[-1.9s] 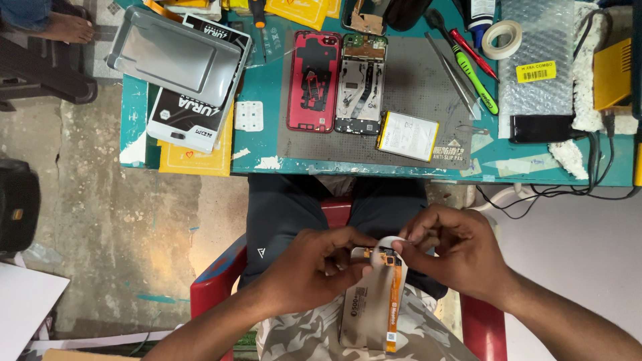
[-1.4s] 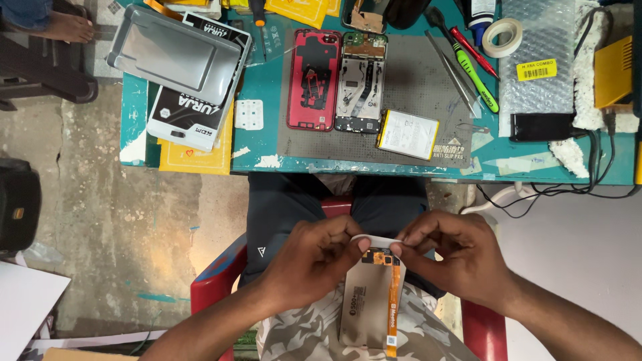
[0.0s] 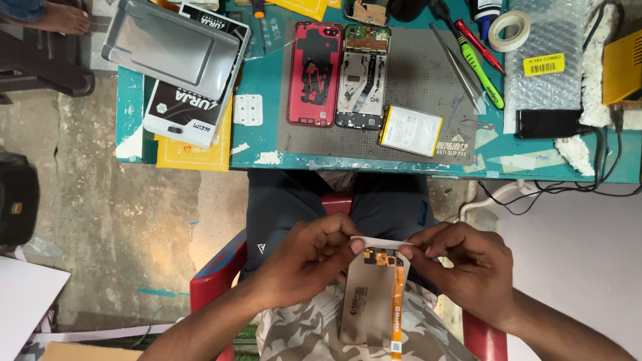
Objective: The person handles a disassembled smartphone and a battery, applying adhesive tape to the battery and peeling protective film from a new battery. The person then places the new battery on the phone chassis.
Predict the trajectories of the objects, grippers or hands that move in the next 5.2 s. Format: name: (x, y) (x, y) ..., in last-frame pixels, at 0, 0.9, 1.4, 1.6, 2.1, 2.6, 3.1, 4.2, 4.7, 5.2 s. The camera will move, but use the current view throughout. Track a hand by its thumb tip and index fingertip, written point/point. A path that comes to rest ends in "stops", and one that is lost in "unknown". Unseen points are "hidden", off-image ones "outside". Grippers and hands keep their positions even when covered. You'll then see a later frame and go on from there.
left hand: (361, 246)/(355, 251) (360, 242)/(347, 248) (361, 244)/(347, 250) (361, 245)/(348, 250) (361, 248)/(353, 252) (362, 246)/(354, 250) (362, 249)/(357, 252) (364, 272)/(367, 245) (360, 248)/(350, 250) (359, 247)/(349, 252)
right hand: (414, 255)/(432, 254) (416, 254)/(436, 255) (421, 255)/(440, 256) (421, 258)/(440, 257) (421, 262)/(439, 260) (425, 259)/(436, 246) (418, 255)/(430, 230) (420, 256)/(428, 230) (420, 261)/(432, 240) (421, 262)/(434, 244)

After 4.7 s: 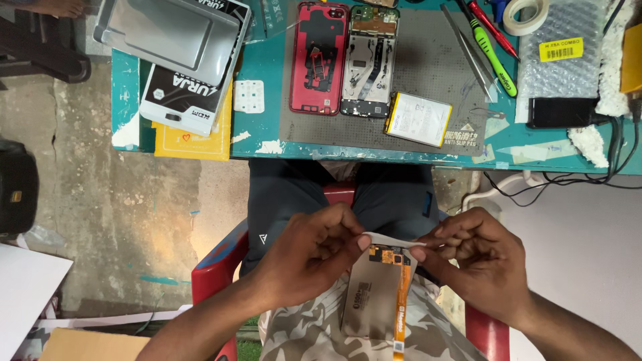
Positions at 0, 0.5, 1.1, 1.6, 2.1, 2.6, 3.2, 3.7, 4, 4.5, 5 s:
left hand: (364, 244)/(354, 245) (363, 243)/(353, 247) (363, 251)/(357, 252) (357, 252)/(355, 251) (355, 254)/(354, 252) (359, 251)/(356, 249) (358, 250)/(357, 249) (359, 252)/(359, 251) (350, 252)/(367, 238) (361, 252)/(360, 251) (361, 255)/(362, 252)
right hand: (426, 256)/(439, 235) (427, 258)/(441, 239) (430, 259)/(447, 243) (430, 263)/(446, 246) (424, 261)/(439, 241) (423, 260)/(438, 242) (427, 259)/(440, 239) (431, 262)/(445, 230) (426, 258)/(442, 230) (425, 262)/(440, 237) (421, 270)/(413, 231)

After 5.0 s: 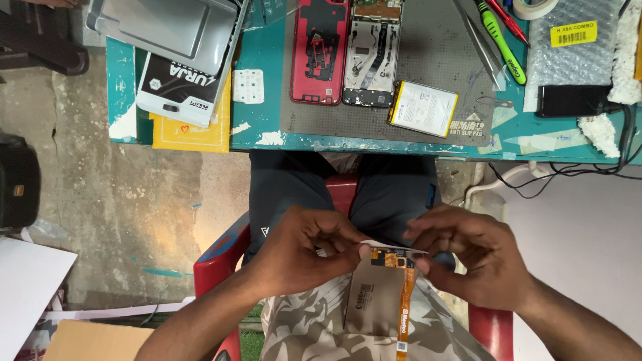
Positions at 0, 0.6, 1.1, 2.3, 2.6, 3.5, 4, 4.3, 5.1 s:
phone display panel with orange flex cable: (380, 294) (376, 296) (375, 294) (373, 285) (372, 282) (370, 281) (362, 275) (357, 247) (375, 275)
strip of white adhesive tape: (388, 247) (375, 249) (400, 250) (431, 88) (425, 135) (443, 80) (418, 93) (429, 102) (429, 102)
left hand: (362, 251)/(364, 247) (356, 250)/(371, 237) (372, 252)/(374, 249) (368, 247)/(372, 232) (365, 249)/(370, 224) (366, 250)/(370, 223) (356, 233)/(356, 217) (342, 206)/(338, 187) (364, 216)/(372, 192)
right hand: (424, 265)/(415, 226) (412, 268)/(399, 240) (411, 269)/(401, 216) (444, 99)/(444, 80) (436, 139)/(446, 136) (450, 88)/(458, 80) (433, 130)/(423, 108) (442, 113)/(445, 99) (383, 204)/(381, 177)

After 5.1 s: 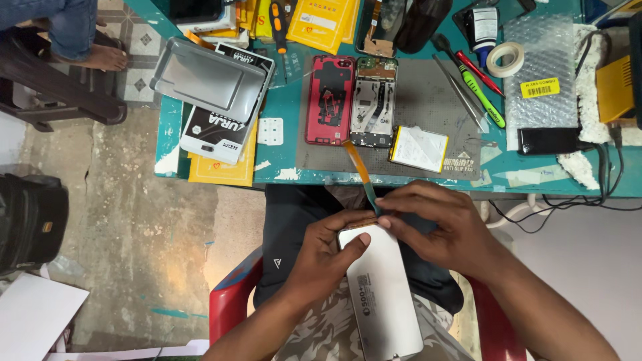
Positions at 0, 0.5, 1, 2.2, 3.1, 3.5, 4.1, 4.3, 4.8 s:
phone display panel with orange flex cable: (380, 291) (383, 296) (385, 299) (397, 282) stops
small blue-green protective film: (371, 196) (368, 206) (368, 209) (397, 189) (381, 194) (401, 190) (390, 201) (389, 202) (389, 208)
left hand: (369, 239)/(376, 218) (375, 245)/(383, 222) (376, 251)/(378, 227) (393, 229)/(401, 209) (389, 223)/(395, 216) (393, 218)/(399, 211) (403, 228)/(408, 215) stops
right hand: (385, 225)/(382, 202) (390, 233)/(381, 210) (387, 239)/(385, 223) (410, 220)/(408, 205) (400, 225)/(398, 202) (409, 223)/(410, 207) (414, 233)/(415, 211) (410, 233)/(416, 211) (416, 235)/(420, 222)

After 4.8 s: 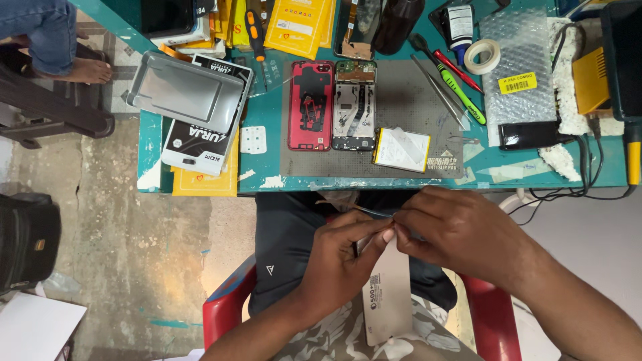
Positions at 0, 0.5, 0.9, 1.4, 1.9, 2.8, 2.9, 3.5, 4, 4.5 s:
phone display panel with orange flex cable: (385, 284) (385, 290) (383, 299) (382, 304) (381, 305) (380, 302) (379, 299) (372, 303) (370, 314) (372, 317)
small blue-green protective film: (374, 212) (381, 203) (391, 218) (396, 234) (396, 235) (382, 231) (380, 235) hidden hidden hidden
left hand: (389, 235)/(393, 222) (380, 230)/(386, 219) (383, 241)/(387, 233) (385, 249)/(391, 240) (385, 251)/(391, 242) (375, 242)/(380, 237) (370, 237)/(374, 232) (369, 251)/(374, 242) (374, 263)/(380, 254) (378, 271)/(381, 258)
right hand: (402, 237)/(405, 224) (401, 228)/(399, 209) (399, 225)/(394, 199) (399, 235)/(395, 219) (401, 233)/(401, 221) (389, 241)/(385, 234) (390, 249)/(387, 241) (445, 209)/(442, 194) (473, 184)/(461, 170) (398, 280)/(392, 254)

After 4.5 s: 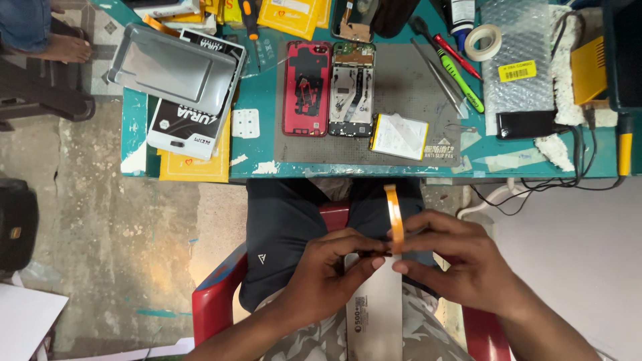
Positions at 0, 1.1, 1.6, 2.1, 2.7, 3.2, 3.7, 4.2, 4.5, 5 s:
left hand: (380, 263)/(383, 250) (372, 255)/(371, 263) (376, 251)/(369, 266) (373, 254)/(366, 265) (370, 256)/(367, 265) (370, 257)/(366, 266) (371, 258)/(365, 267) (370, 258)/(364, 270) (368, 256)/(363, 266) (369, 257)/(365, 264)
right hand: (400, 271)/(394, 246) (400, 289)/(391, 275) (395, 290)/(394, 279) (394, 297)/(386, 279) (397, 305)/(380, 285) (398, 304)/(380, 284) (396, 304)/(383, 286) (399, 289)/(377, 273) (390, 302)/(373, 293) (402, 290)/(396, 249)

